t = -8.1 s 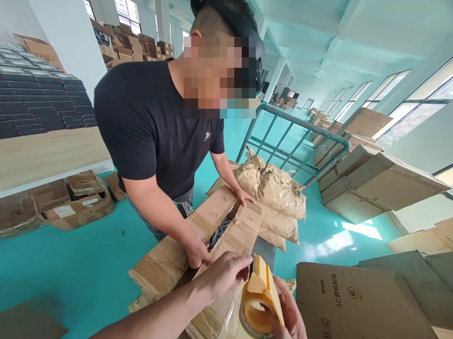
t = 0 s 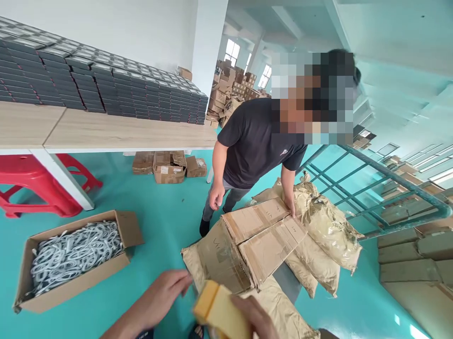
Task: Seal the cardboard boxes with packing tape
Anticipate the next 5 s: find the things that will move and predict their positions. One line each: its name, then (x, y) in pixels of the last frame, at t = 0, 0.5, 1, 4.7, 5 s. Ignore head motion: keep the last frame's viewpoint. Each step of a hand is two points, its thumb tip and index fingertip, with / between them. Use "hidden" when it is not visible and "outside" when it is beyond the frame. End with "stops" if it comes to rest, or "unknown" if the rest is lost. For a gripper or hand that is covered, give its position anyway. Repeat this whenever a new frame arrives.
left hand: (201, 262)/(191, 284) (238, 197)/(230, 201) (231, 201)/(227, 203) (219, 272)/(219, 315) unknown

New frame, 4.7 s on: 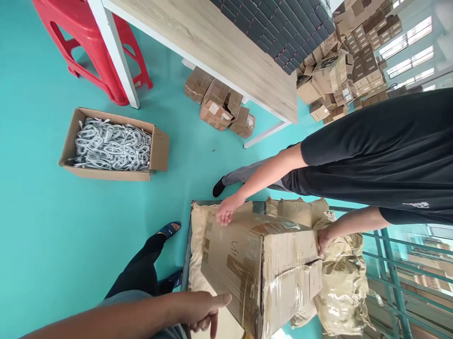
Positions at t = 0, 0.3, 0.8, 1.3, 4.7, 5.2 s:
yellow tape dispenser with tape roll: hidden hidden outside outside (250, 324) (227, 321)

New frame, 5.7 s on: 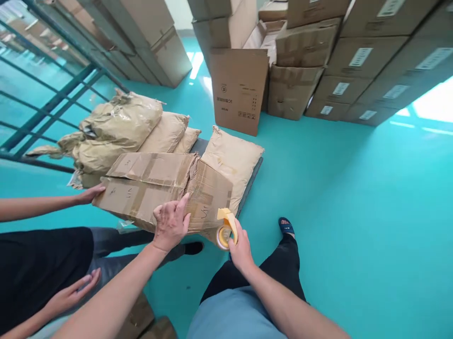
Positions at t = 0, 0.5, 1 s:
yellow tape dispenser with tape roll: (226, 229) (195, 265) hidden
left hand: (187, 211)/(187, 194) (201, 216)/(208, 209) (199, 224)/(206, 212)
right hand: (231, 240)/(234, 219) (196, 282)/(208, 255) (168, 266)/(168, 257)

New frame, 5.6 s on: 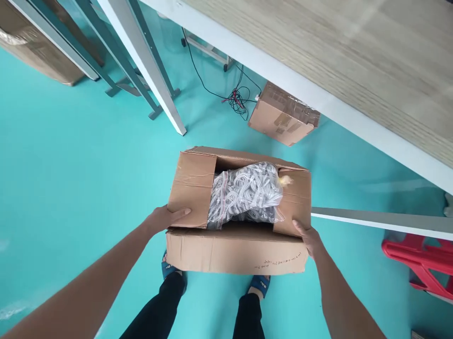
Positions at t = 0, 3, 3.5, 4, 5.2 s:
yellow tape dispenser with tape roll: hidden (293, 239) (265, 221) (269, 224) (234, 311)
long cardboard box of bagged cables: (239, 212) hidden (254, 182) (226, 209) (244, 212)
right hand: (292, 220)/(295, 221) (309, 244)/(292, 247) (271, 226)/(272, 232) (268, 241)/(281, 232) outside/(249, 314)

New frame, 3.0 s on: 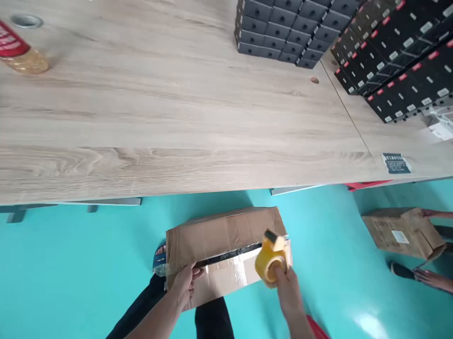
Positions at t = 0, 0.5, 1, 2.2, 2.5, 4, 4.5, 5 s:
yellow tape dispenser with tape roll: (270, 258) (249, 259) (254, 254) (267, 325) (260, 311) hidden (278, 313) (227, 324)
long cardboard box of bagged cables: hidden (227, 251) (223, 254) (236, 248) stops
right hand: (278, 259)/(273, 261) (254, 265)/(258, 259) (259, 268)/(264, 254) outside/(276, 318) (265, 333)/(265, 306) (248, 282)/(245, 276) outside/(288, 313) outside/(228, 308)

